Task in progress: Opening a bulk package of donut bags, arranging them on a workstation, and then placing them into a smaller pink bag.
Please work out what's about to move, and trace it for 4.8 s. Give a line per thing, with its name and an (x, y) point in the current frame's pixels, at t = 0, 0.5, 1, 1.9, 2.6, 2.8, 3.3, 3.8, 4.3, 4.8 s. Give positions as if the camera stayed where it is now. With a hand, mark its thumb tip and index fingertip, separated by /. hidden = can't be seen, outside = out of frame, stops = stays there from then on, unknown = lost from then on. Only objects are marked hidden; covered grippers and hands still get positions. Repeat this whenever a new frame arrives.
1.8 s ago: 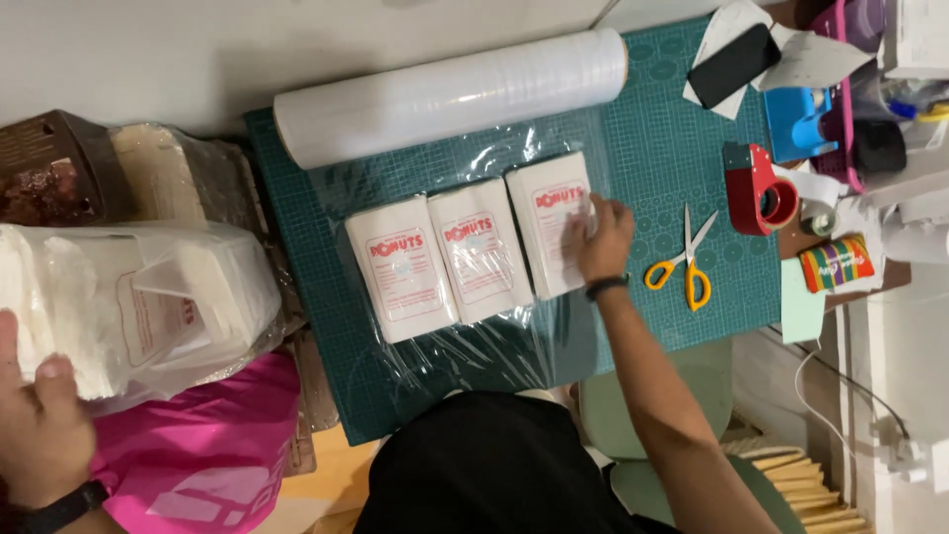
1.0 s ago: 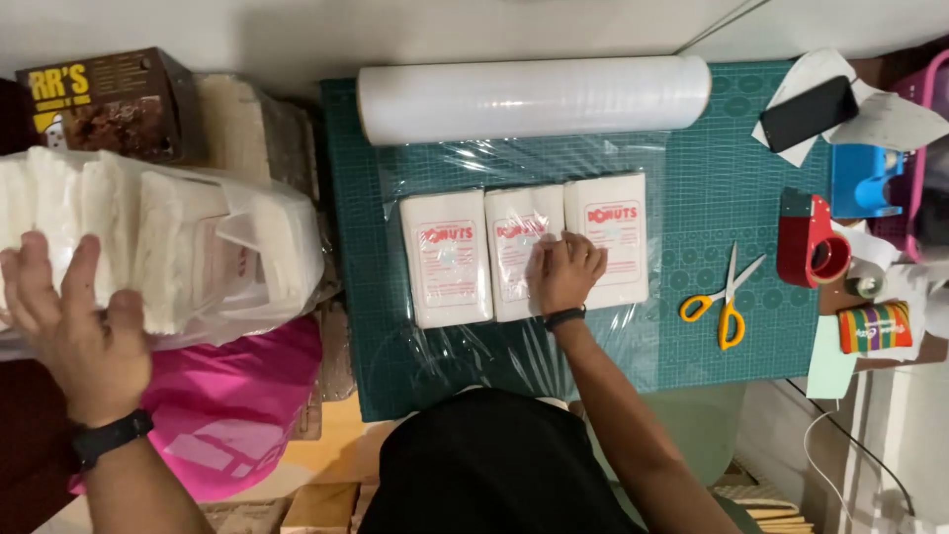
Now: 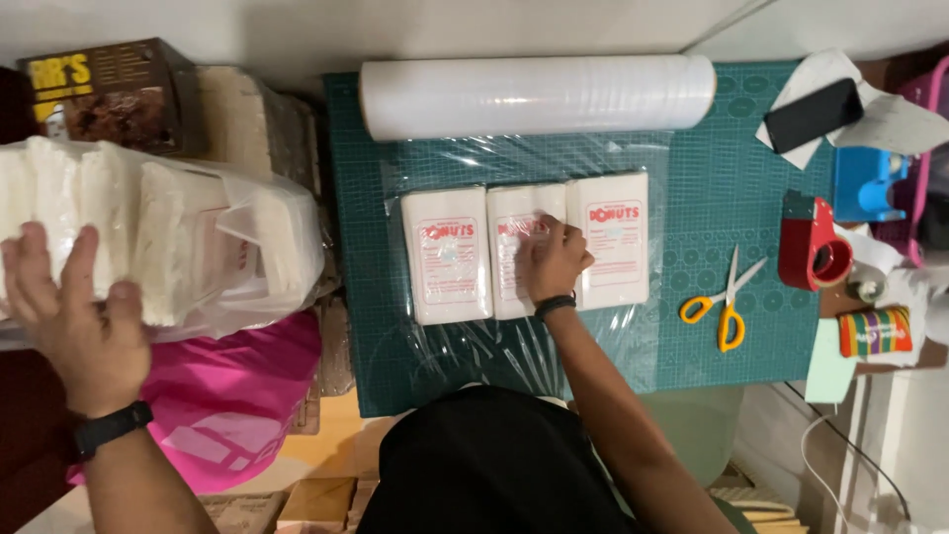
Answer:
translucent white plastic bag: (171, 245) (90, 254) (61, 271) (160, 281) (201, 258) hidden hidden hidden (54, 290) (47, 278)
pack of white donut bags: hidden hidden (187, 266) (493, 376) (470, 383) (465, 378) stops
left hand: (119, 279)/(92, 233) (121, 280)/(84, 232) (98, 282)/(72, 238) (87, 299)/(83, 233) (84, 296)/(75, 261) unknown
right hand: (530, 239)/(543, 221) (299, 230)/(277, 214) (226, 263)/(176, 263) (533, 380)/(530, 374) (478, 437)/(476, 411) (472, 430)/(468, 411) (468, 421)/(468, 416) (456, 470)/(462, 462) (214, 282)/(106, 283) (298, 377)/(306, 323)

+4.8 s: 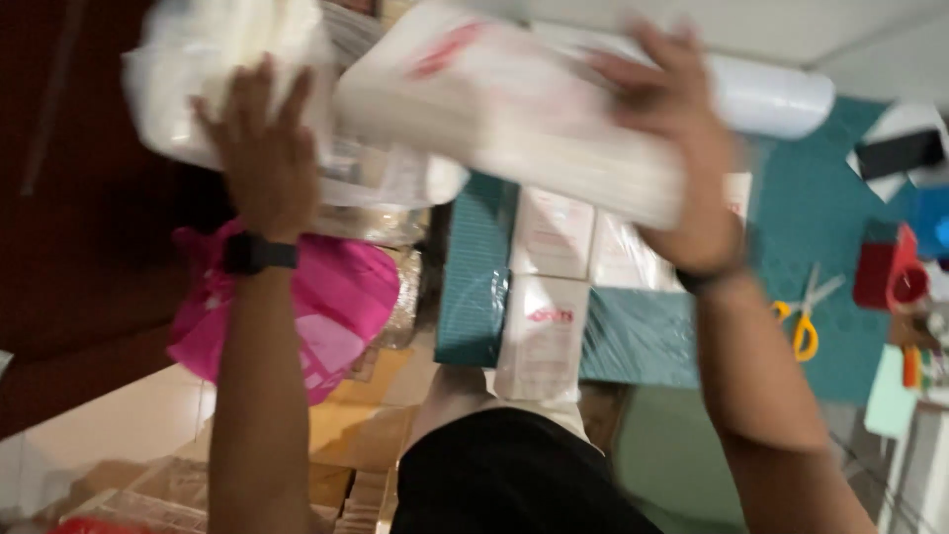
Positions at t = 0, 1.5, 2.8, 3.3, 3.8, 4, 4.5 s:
translucent white plastic bag: (289, 96) hidden (348, 119) (323, 114) (296, 108) (291, 106) (283, 111)
pack of white donut bags: (512, 119) (624, 347) (615, 351) stops
pack of white donut bags: hidden hidden (782, 326) (699, 354) (684, 351) stops
right hand: (597, 173)/(601, 133) (658, 340)/(678, 329) (783, 381)/(786, 348) (700, 389)/(677, 400) (623, 250)/(633, 249) (442, 152)/(435, 146) (421, 123)/(402, 126)

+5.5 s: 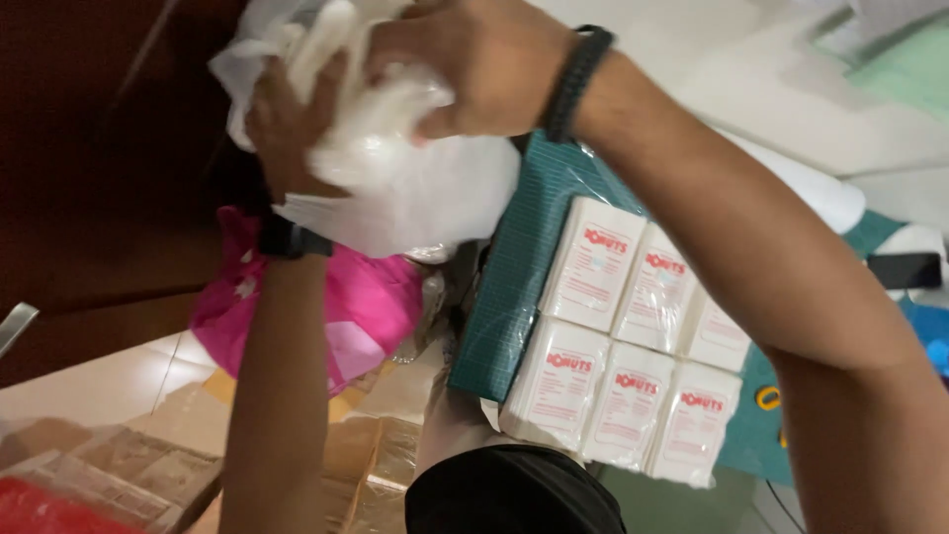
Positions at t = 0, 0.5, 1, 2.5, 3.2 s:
translucent white plastic bag: (385, 163) (397, 138) (436, 138) (306, 125) (361, 137)
pack of white donut bags: (383, 111) (634, 85) (706, 259) (611, 250) (611, 250)
left hand: (388, 130)/(339, 54) (371, 118)/(353, 54) (415, 117)/(372, 56) (416, 162)/(356, 106) (282, 114)/(208, 78)
right hand: (407, 147)/(376, 86) (798, 131)/(851, 88) (762, 318)/(785, 312) (368, 121)/(328, 79) (436, 160)/(448, 138)

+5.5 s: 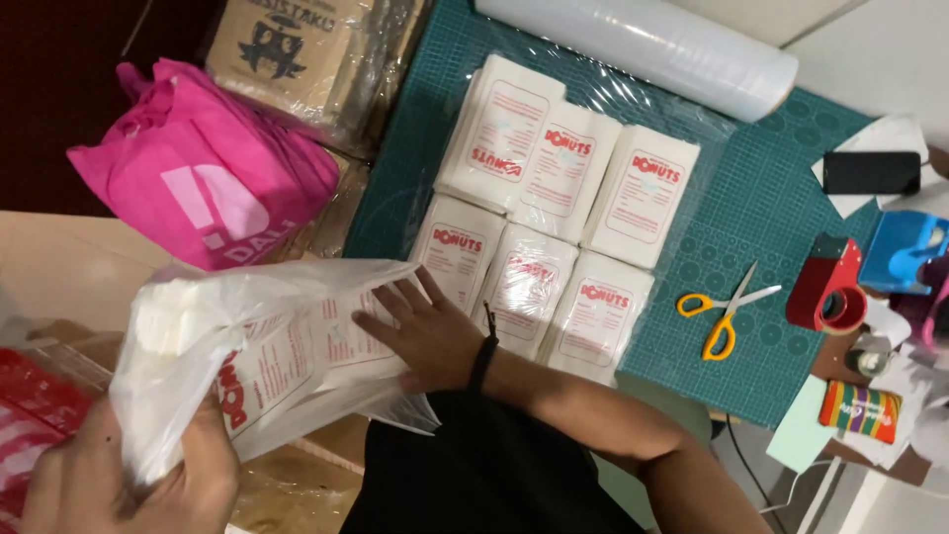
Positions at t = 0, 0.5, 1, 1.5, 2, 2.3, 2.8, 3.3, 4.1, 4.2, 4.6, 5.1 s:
translucent white plastic bag: (259, 349) (287, 358) (228, 362) (238, 369) (264, 356) (274, 374) (281, 375) (334, 350) (237, 355) (234, 370) (236, 401) (280, 372)
pack of white donut bags: (348, 338) (379, 354) (654, 185) (574, 165) (562, 169) stops
pack of white donut bags: hidden hidden hidden hidden (329, 347) (347, 357) (322, 357) (354, 363) (315, 375) (315, 378) (313, 401) (281, 419)
pack of white donut bags: hidden hidden hidden hidden hidden hidden hidden hidden hidden hidden (211, 430) (209, 391)
left hand: (170, 376)/(131, 396) (162, 379)/(150, 382) (151, 377)/(122, 383) (140, 391)/(94, 409) (190, 384)/(166, 396) (196, 400)/(174, 405) (172, 398)/(169, 407) (254, 372)/(219, 362) (195, 428)/(170, 435) (190, 436)/(173, 438) (195, 444)/(153, 437) (186, 398)/(161, 400)
right hand: (405, 389)/(357, 315) (387, 413)/(381, 407) (636, 257)/(639, 217) (569, 194)/(584, 219) (382, 351)/(350, 342) (386, 346)/(358, 326) (375, 386)/(370, 372) (387, 367)/(363, 364) (362, 341)/(331, 322) (369, 345)/(332, 316) (349, 375)/(317, 354) (369, 425)/(341, 412)

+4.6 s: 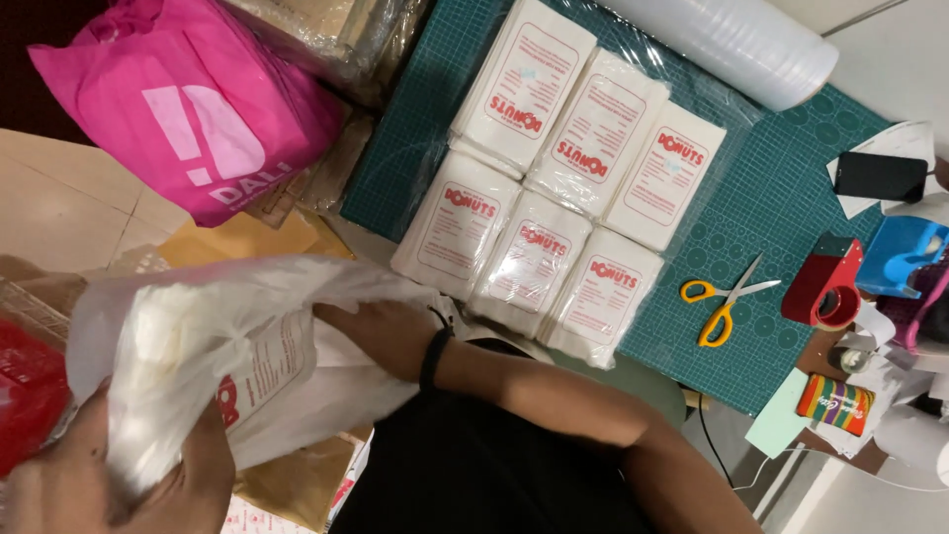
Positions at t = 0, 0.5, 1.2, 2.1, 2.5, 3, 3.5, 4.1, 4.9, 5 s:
translucent white plastic bag: (237, 349) (280, 323) (228, 323) (252, 309) (255, 306) (231, 317) (221, 327) (218, 333) (251, 255) (198, 286)
pack of white donut bags: (319, 356) (331, 359) (609, 233) (780, 280) (757, 205) (676, 183) stops
pack of white donut bags: (208, 378) (198, 336) (194, 325) (210, 311) (207, 309) (186, 333) (185, 336) (322, 363) (491, 431) (501, 371)
left hand: (190, 393)/(140, 382) (173, 342)/(143, 343) (140, 339)/(97, 340) (175, 320)/(138, 317) (175, 307)/(143, 314) (158, 333)/(109, 329) (157, 337)/(97, 349) (340, 393)/(277, 393) (124, 361)/(118, 342) (25, 409)/(45, 426)
right hand: (349, 333)/(315, 309) (391, 385)/(362, 369) (656, 265)/(674, 237) (817, 306)/(830, 288) (772, 256)/(774, 230) (680, 225)/(664, 214) (633, 233)/(594, 259) (361, 401)/(370, 275) (477, 365)/(447, 369) (521, 296)/(508, 281)

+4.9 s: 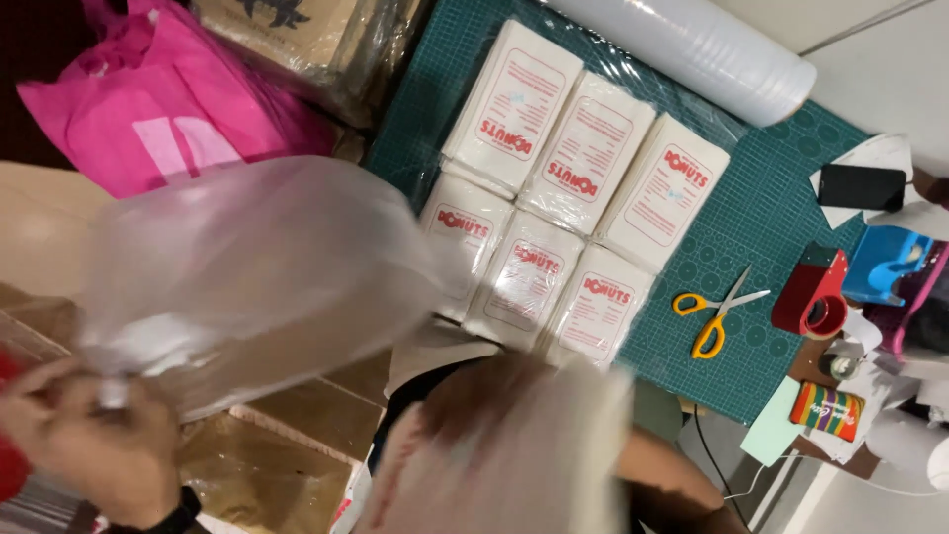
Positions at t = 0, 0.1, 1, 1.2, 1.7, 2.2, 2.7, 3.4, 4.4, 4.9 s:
translucent white plastic bag: (252, 282) (199, 312) (125, 399) (210, 343) (471, 334) (524, 364) (780, 399) (863, 364) (780, 332) (780, 332)
pack of white donut bags: (497, 452) (503, 390) (448, 236) (459, 236) stops
pink tote bag: (175, 104) (175, 104) (175, 104) (175, 104) (175, 104) (175, 104) (175, 104) (175, 104) (175, 104) (235, 128)
left hand: (128, 394)/(121, 375) (26, 445)/(47, 462) (2, 416)/(16, 458) (261, 337)/(267, 363) (453, 365)/(446, 318) unknown
right hand: (482, 390)/(452, 395) (523, 318)/(509, 302) (481, 241)/(518, 222) (450, 316)/(439, 244) (539, 323)/(504, 297) (576, 422)/(592, 309) (746, 414)/(749, 423) (790, 375)/(891, 415) unknown

